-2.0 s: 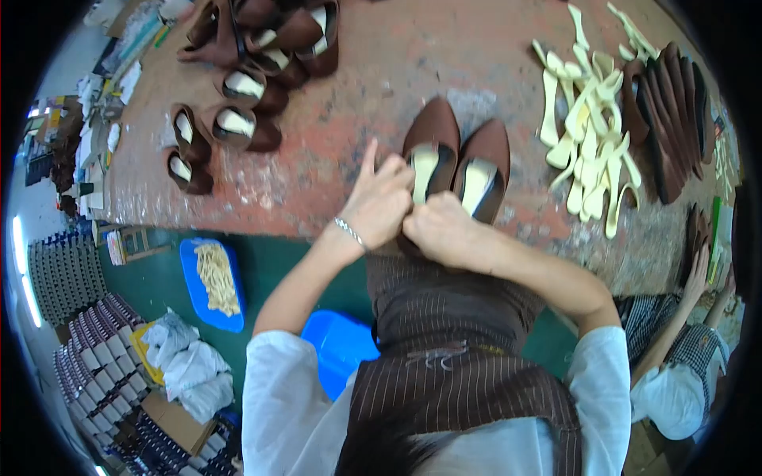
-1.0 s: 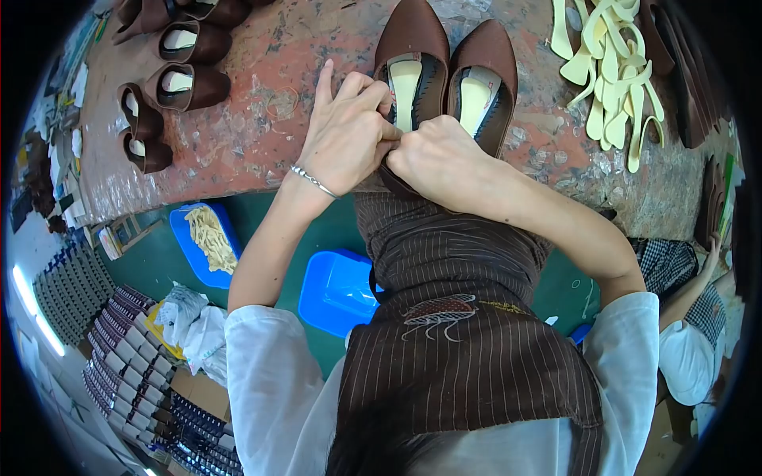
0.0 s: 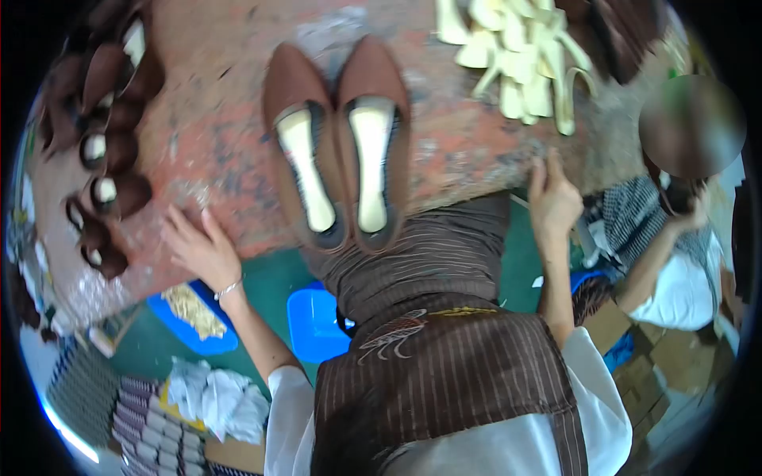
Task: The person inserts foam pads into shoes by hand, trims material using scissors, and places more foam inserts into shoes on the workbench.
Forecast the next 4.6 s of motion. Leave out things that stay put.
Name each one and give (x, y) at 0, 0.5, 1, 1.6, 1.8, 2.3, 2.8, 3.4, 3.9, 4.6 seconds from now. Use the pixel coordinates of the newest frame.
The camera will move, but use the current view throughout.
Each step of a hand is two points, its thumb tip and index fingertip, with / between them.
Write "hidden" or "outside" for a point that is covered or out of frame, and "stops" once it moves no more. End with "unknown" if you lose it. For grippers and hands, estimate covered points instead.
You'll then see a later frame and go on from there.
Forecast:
right hand: (537, 160)/(549, 152) (556, 166)/(518, 149) (474, 236)/(498, 188) (468, 226)/(470, 184) (463, 205)/(463, 186) (452, 142)/(450, 136) (306, 52)/(287, 20) (216, 8)/outside outside outside

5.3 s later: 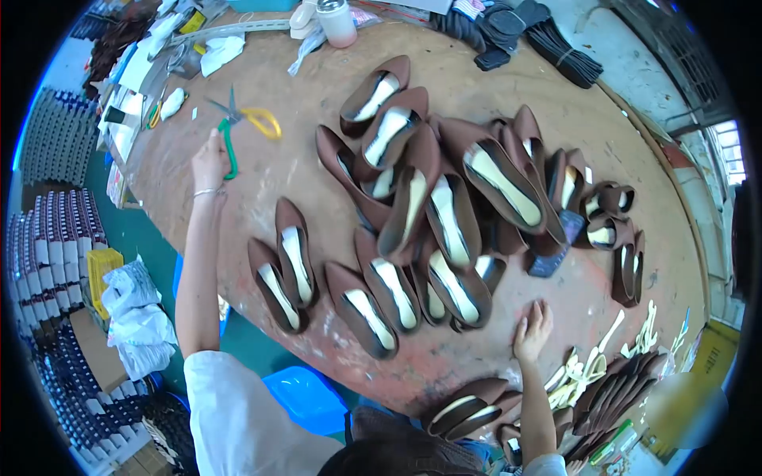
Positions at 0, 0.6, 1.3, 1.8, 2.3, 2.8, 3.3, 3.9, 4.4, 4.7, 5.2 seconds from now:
scissors with green and yellow handles: (238, 121) (480, 475) (498, 469) (506, 459) (499, 447) (501, 442) (481, 441) (468, 427) (464, 425) stops
brown pointed shoe: (467, 405) (467, 405) (467, 405) (466, 401) (466, 401) (466, 400) (460, 401) (456, 404) stops
left hand: (213, 130)/(223, 148) outside outside (435, 420)/(440, 418) (435, 419)/(437, 419) (437, 418)/(439, 418) (449, 406)/(450, 404) stops
right hand: (525, 320)/(537, 304) (524, 441)/(526, 427) (504, 465)/(500, 447) (492, 456)/(513, 440) (495, 445)/(506, 435) (501, 442)/(510, 431) (486, 434)/(483, 427) (479, 419)/(467, 413) (478, 417)/(467, 411) stops

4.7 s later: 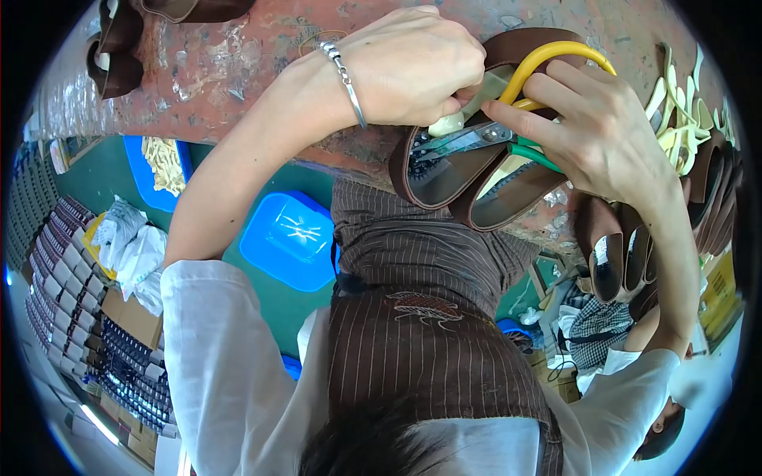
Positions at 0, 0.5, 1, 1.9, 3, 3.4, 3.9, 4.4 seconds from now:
scissors with green and yellow handles: (505, 129) (494, 131) (495, 127) (495, 139) (501, 163) (501, 174) (503, 181) (504, 190)
brown pointed shoe: (462, 121) (460, 123) (459, 122) (454, 120) (474, 114) (471, 113) (472, 107) (472, 103)
right hand: (544, 134)/(500, 103) (535, 135)/(486, 103) (540, 133)/(489, 100) (543, 145)/(499, 113) (538, 172)/(517, 137) (524, 189)/(533, 159) (533, 192)/(533, 173) (525, 212)/(524, 192)

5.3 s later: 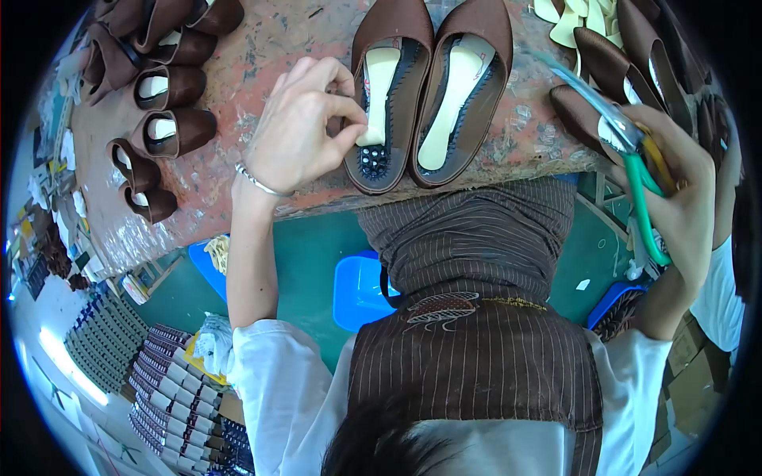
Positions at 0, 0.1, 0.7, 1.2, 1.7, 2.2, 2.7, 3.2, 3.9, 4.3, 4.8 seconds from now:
scissors with green and yellow handles: (631, 143) (649, 174) (692, 184) (662, 182) (478, 145) (307, 145) (356, 142) (381, 198) (391, 195) (381, 157) (399, 36)
left hand: (353, 131)/(354, 122) (355, 144)/(361, 136) (361, 160)/(364, 153) (372, 149)/(379, 139) (342, 167)/(351, 154) (351, 256)/(347, 244) (338, 215)/(340, 202) (361, 219)/(357, 203) (372, 220)/(369, 209) (373, 209)/(373, 198) (359, 212)/(357, 206)
right hand: (617, 168)/(621, 113) (635, 189)/(646, 140) (680, 193)/(700, 161) (656, 196)/(676, 161) (462, 271)/(442, 198) (271, 229)/(255, 222) (285, 244)/(254, 243) (324, 275)/(289, 267) (339, 271)/(304, 254) (323, 232)/(290, 218) (275, 199)/(231, 162)

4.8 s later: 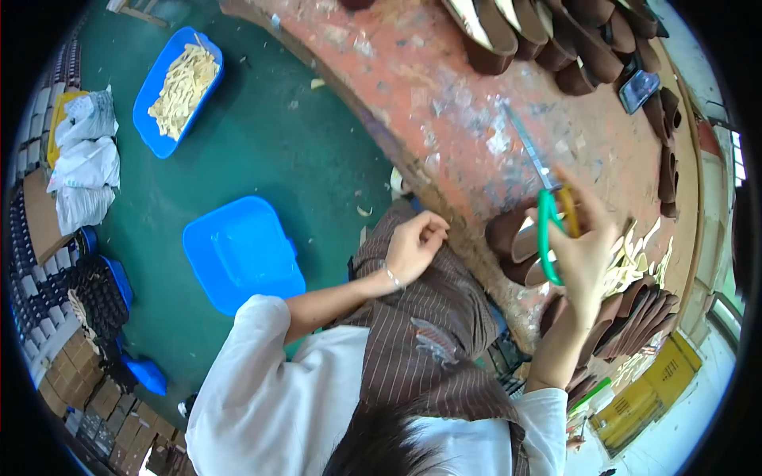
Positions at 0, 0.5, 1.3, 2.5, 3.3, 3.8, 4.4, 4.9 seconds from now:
scissors with green and yellow handles: (550, 196) (483, 138) outside stops
brown pointed shoe: (524, 230) (524, 230) (524, 230) (524, 230) (550, 144) outside outside outside
brown pointed shoe: (536, 264) (536, 264) (536, 264) (536, 264) (544, 192) outside outside outside
brown pointed shoe: (560, 334) (560, 334) (560, 334) (560, 334) (539, 325) (546, 333) (590, 326) (528, 219)
brown pointed shoe: (584, 331) (584, 331) (584, 331) (584, 331) (578, 328) (583, 330) (619, 330) (556, 231)
brown pointed shoe: (601, 331) (601, 331) (601, 331) (601, 331) (599, 330) (600, 332) (619, 341) (561, 264)
left hand: (440, 231)/(443, 227) (419, 68)/(414, 60) (409, 31)/(404, 33) (503, 215)/(502, 206) (525, 180)/(529, 165) outside (550, 276)/(559, 221) (552, 226)/(523, 170)
right hand: (536, 213)/(557, 171) (517, 160)/(516, 108) outside (554, 339)/(563, 333) (556, 366)/(575, 359) (563, 366)/(572, 368) (609, 372)/(617, 373) (528, 285)/(535, 286)

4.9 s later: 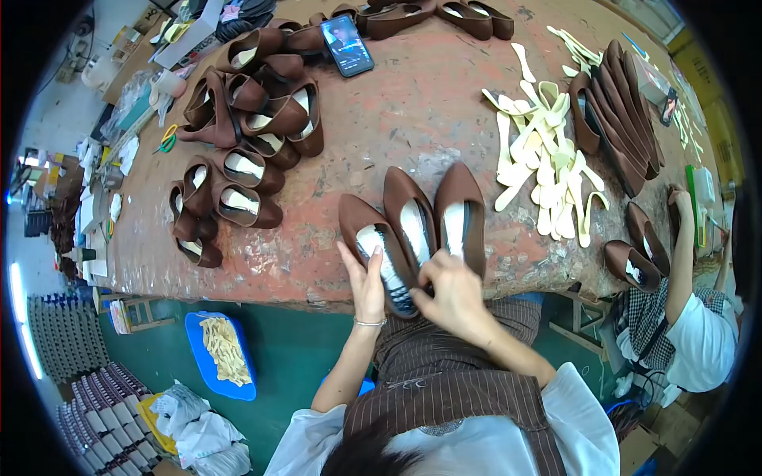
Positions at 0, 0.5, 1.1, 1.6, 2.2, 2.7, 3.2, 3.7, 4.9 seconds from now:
brown pointed shoe: (412, 226) (425, 236) stops
brown pointed shoe: (460, 226) (467, 259) (467, 232) (475, 227) stops
pale yellow foam pad: (514, 187) (514, 187) (521, 194) (513, 246) (493, 252) (470, 248) (465, 249) (465, 253) (466, 232)
left hand: (377, 246)/(340, 238) (384, 246)/(355, 211) (462, 307)/(459, 302) (484, 286)/(481, 275) (460, 298)/(457, 266) (456, 304)/(455, 281) (451, 304)/(453, 282) (453, 301)/(453, 286) (460, 308)/(460, 284)
right hand: (418, 291)/(428, 283) (530, 204)/(532, 205) (512, 202)/(517, 201) (497, 271)/(492, 249) (490, 243)/(492, 233) (467, 238)/(468, 224) (464, 236)/(463, 227) (464, 239)/(464, 230) (511, 191)/(513, 178)

